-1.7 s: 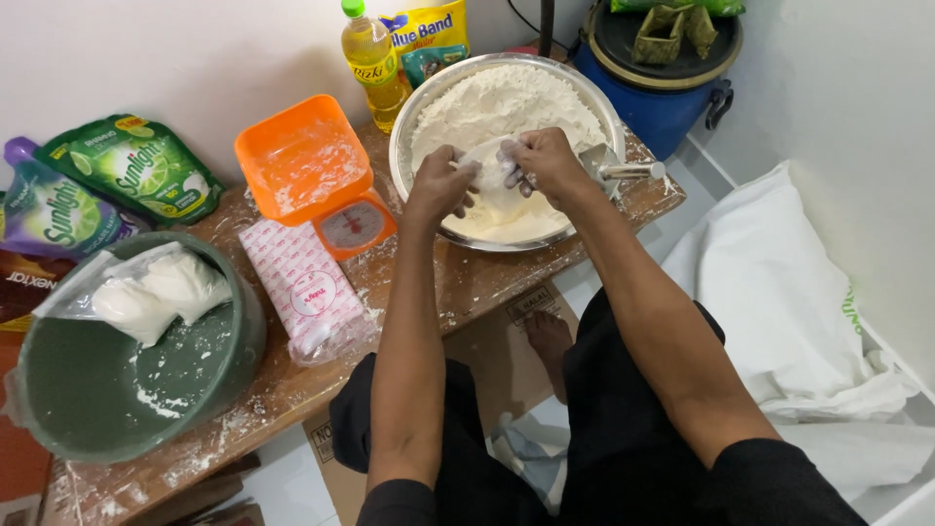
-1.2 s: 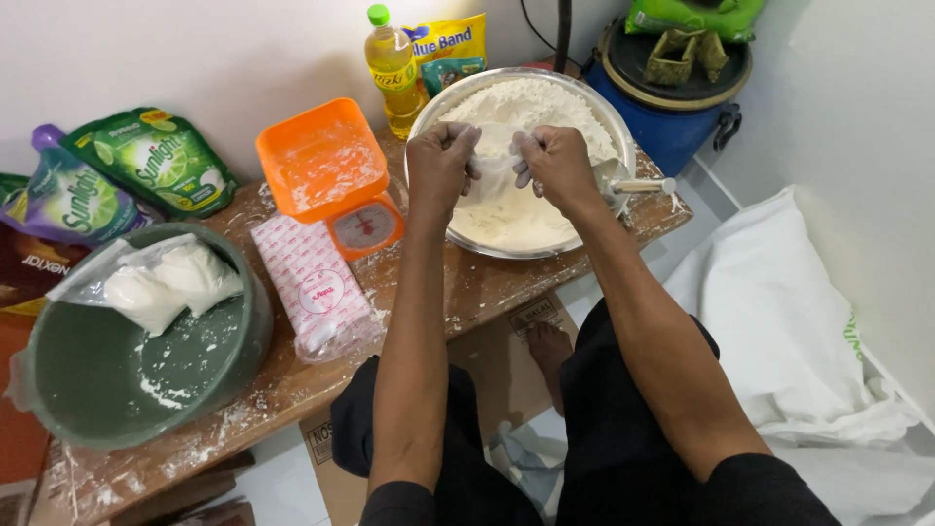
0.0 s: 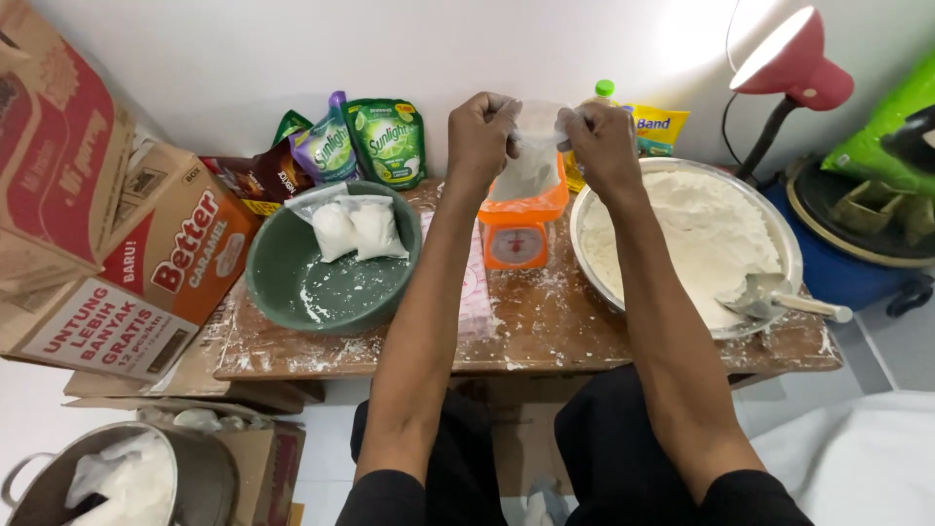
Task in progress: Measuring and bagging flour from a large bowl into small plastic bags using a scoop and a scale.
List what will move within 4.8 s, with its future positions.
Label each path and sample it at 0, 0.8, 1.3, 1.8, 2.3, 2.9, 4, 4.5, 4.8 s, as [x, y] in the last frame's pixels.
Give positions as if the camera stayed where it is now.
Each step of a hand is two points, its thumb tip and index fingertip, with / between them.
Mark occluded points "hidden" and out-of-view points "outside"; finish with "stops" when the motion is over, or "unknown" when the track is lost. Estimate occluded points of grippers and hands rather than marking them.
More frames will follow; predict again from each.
small clear plastic bag of flour: [529, 155] [512, 158] [512, 161] [512, 161] [512, 161] [512, 161] [515, 141] stops
left hand: [514, 106]/[517, 113] [494, 105]/[488, 135] [452, 139]/[465, 169] [459, 246]/[461, 262] [447, 274]/[456, 280] [469, 258]/[473, 262] [487, 101]/[475, 109] [495, 118]/[498, 114] [496, 112]/[500, 115]
right hand: [563, 115]/[570, 143] [529, 119]/[549, 156] [567, 144]/[571, 175] [579, 250]/[586, 264] [590, 267]/[590, 282] [581, 260]/[581, 266] [550, 104]/[551, 131] [528, 112]/[532, 140] [529, 116]/[527, 137]

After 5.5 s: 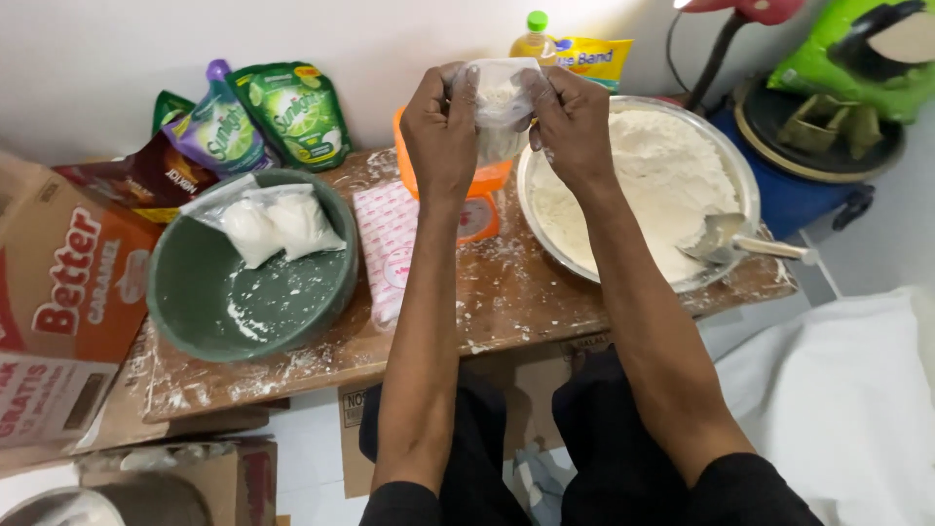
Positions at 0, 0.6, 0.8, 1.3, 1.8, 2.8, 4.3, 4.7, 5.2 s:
small clear plastic bag of flour: [498, 110] [636, 171] [656, 186] [648, 213] [636, 212] [639, 214] [650, 230] [656, 227] [659, 227]
metal flour scoop: [732, 241] [732, 241] [732, 241] [732, 241] [746, 246] [685, 208] [687, 219] [753, 226] [752, 252]
left hand: [473, 78]/[476, 80] [625, 148]/[606, 152] [655, 166]/[625, 160] [650, 177]/[648, 189] [631, 179]/[631, 190] [633, 184]/[632, 191] [656, 202]/[657, 204] stops
right hand: [528, 80]/[520, 102] [673, 134]/[670, 168] [682, 149]/[691, 182] [706, 200]/[732, 206] [801, 254]/[807, 271] [706, 240]/[721, 245] [752, 232]/[759, 238] [828, 253]/[846, 266] [823, 243]/[821, 260]

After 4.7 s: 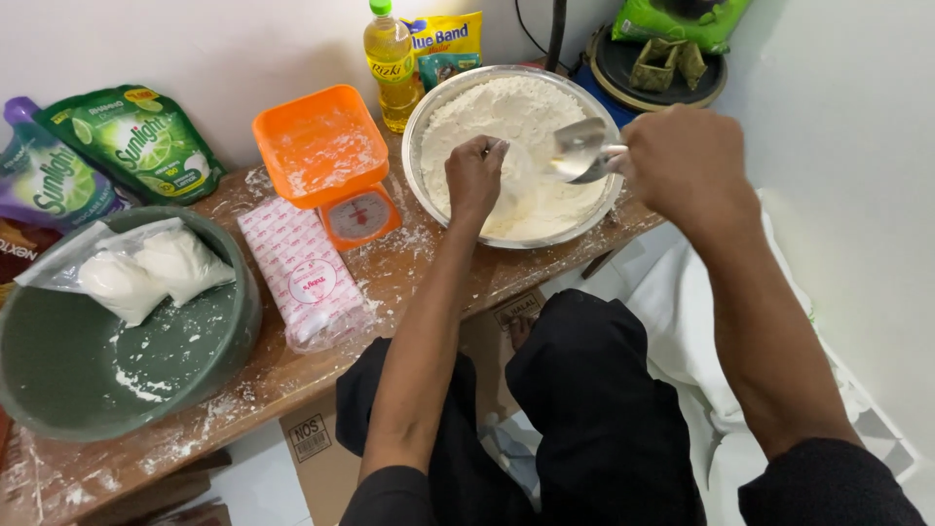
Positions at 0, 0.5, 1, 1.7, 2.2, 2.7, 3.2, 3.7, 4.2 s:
small clear plastic bag of flour: [513, 174] [513, 173] [512, 176] [505, 178] [489, 165] [469, 146] [412, 137] [332, 134] [291, 128]
metal flour scoop: [593, 153] [606, 178] [602, 178] [588, 182] stops
left hand: [503, 147]/[506, 149] [505, 144]/[507, 146] [505, 144]/[506, 147] [504, 145]/[506, 147] [477, 138]/[470, 135] [439, 122]/[445, 133] [357, 97]/[367, 111] [236, 99]/[248, 109] [201, 100]/[212, 104]
right hand: [633, 156]/[650, 164] [639, 152]/[642, 167] [626, 168]/[640, 169] [521, 168]/[532, 164] [508, 132]/[512, 155] [501, 114]/[499, 136] [441, 97]/[435, 118] [337, 93]/[340, 121] [291, 100]/[296, 123]

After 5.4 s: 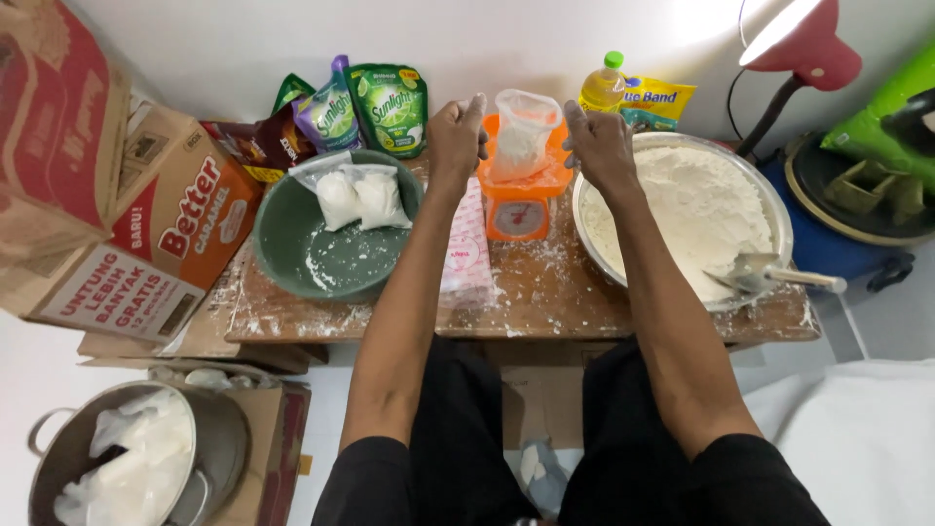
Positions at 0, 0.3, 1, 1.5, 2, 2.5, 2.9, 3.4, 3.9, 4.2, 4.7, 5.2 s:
small clear plastic bag of flour: [522, 136] [522, 136] [522, 136] [522, 136] [522, 136] [519, 128] [521, 123] [524, 125] [558, 122] [601, 150] [656, 214] [667, 225]
left hand: [477, 99]/[484, 118] [453, 152]/[462, 165] [440, 196]/[448, 213] [445, 195]/[454, 208] [474, 145]/[480, 160] [503, 88]/[484, 82] [513, 76]/[493, 98] [518, 74]/[508, 97] [561, 76]/[560, 84] [611, 102]/[604, 115] [685, 184]/[679, 173] [699, 186]/[681, 202]
right hand: [574, 105]/[569, 148] [590, 163]/[595, 195] [626, 209]/[629, 233] [629, 205]/[631, 228] [600, 161]/[601, 174] [553, 96]/[556, 120] [542, 93]/[552, 116] [551, 97]/[548, 118] [594, 98]/[599, 130] [647, 121]/[649, 155] [704, 185]/[703, 209] [710, 204]/[708, 221]

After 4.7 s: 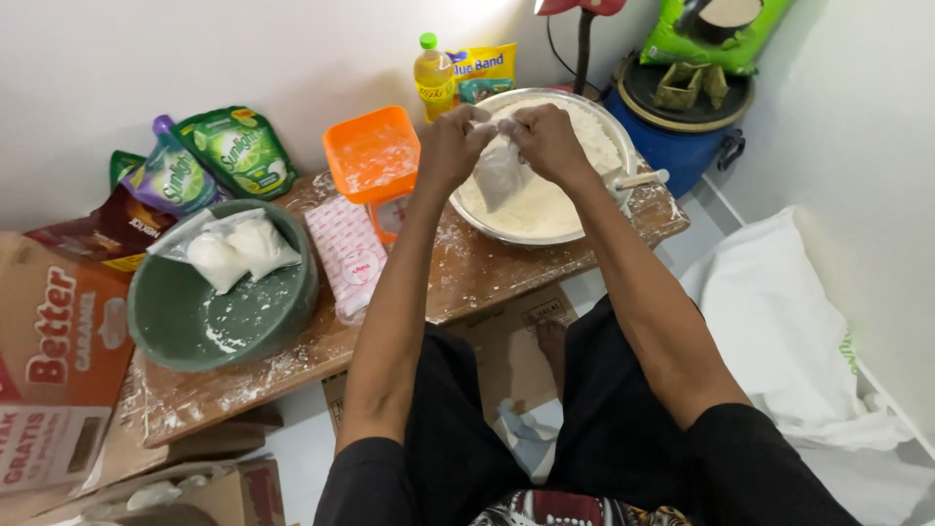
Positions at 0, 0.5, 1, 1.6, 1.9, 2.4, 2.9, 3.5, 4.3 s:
small clear plastic bag of flour: [498, 168] [516, 170] stops
metal flour scoop: [619, 184] [619, 184] [599, 191] [602, 188] [616, 178] [597, 183] [596, 184] [579, 188] [540, 166]
left hand: [493, 133]/[485, 125] [512, 131]/[505, 150] [507, 140]/[508, 150] [508, 147]/[508, 155] stops
right hand: [506, 129]/[515, 151] [527, 144]/[533, 159] [610, 151]/[616, 153] [620, 180]/[623, 187] [634, 180]/[634, 200] [617, 196]/[616, 200] [612, 195]/[614, 196] [592, 194]/[604, 190] [558, 148]/[561, 163]

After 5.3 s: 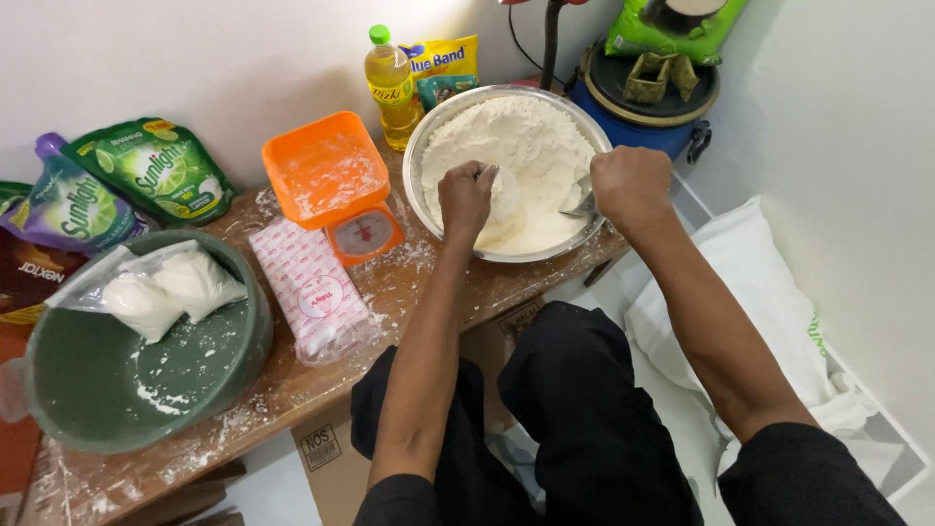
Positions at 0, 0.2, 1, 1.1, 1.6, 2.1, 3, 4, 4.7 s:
small clear plastic bag of flour: [503, 197] [501, 199] [494, 202] [493, 200] [502, 193] [460, 181] [282, 153] [276, 165] [283, 182]
left hand: [494, 171]/[494, 178] [493, 171]/[493, 176] [478, 203]/[466, 191] [480, 194]/[472, 183] [484, 168]/[482, 176] [432, 155]/[438, 163] [216, 118]/[232, 126] [224, 130]/[231, 147] [183, 208]/[223, 223]
right hand: [612, 175]/[615, 182] [607, 181]/[614, 183] [513, 177]/[521, 190] [515, 176]/[523, 191] [525, 164]/[533, 178] [481, 143]/[492, 159] [296, 101]/[326, 121] [278, 117]/[312, 151] [335, 152]/[359, 153]

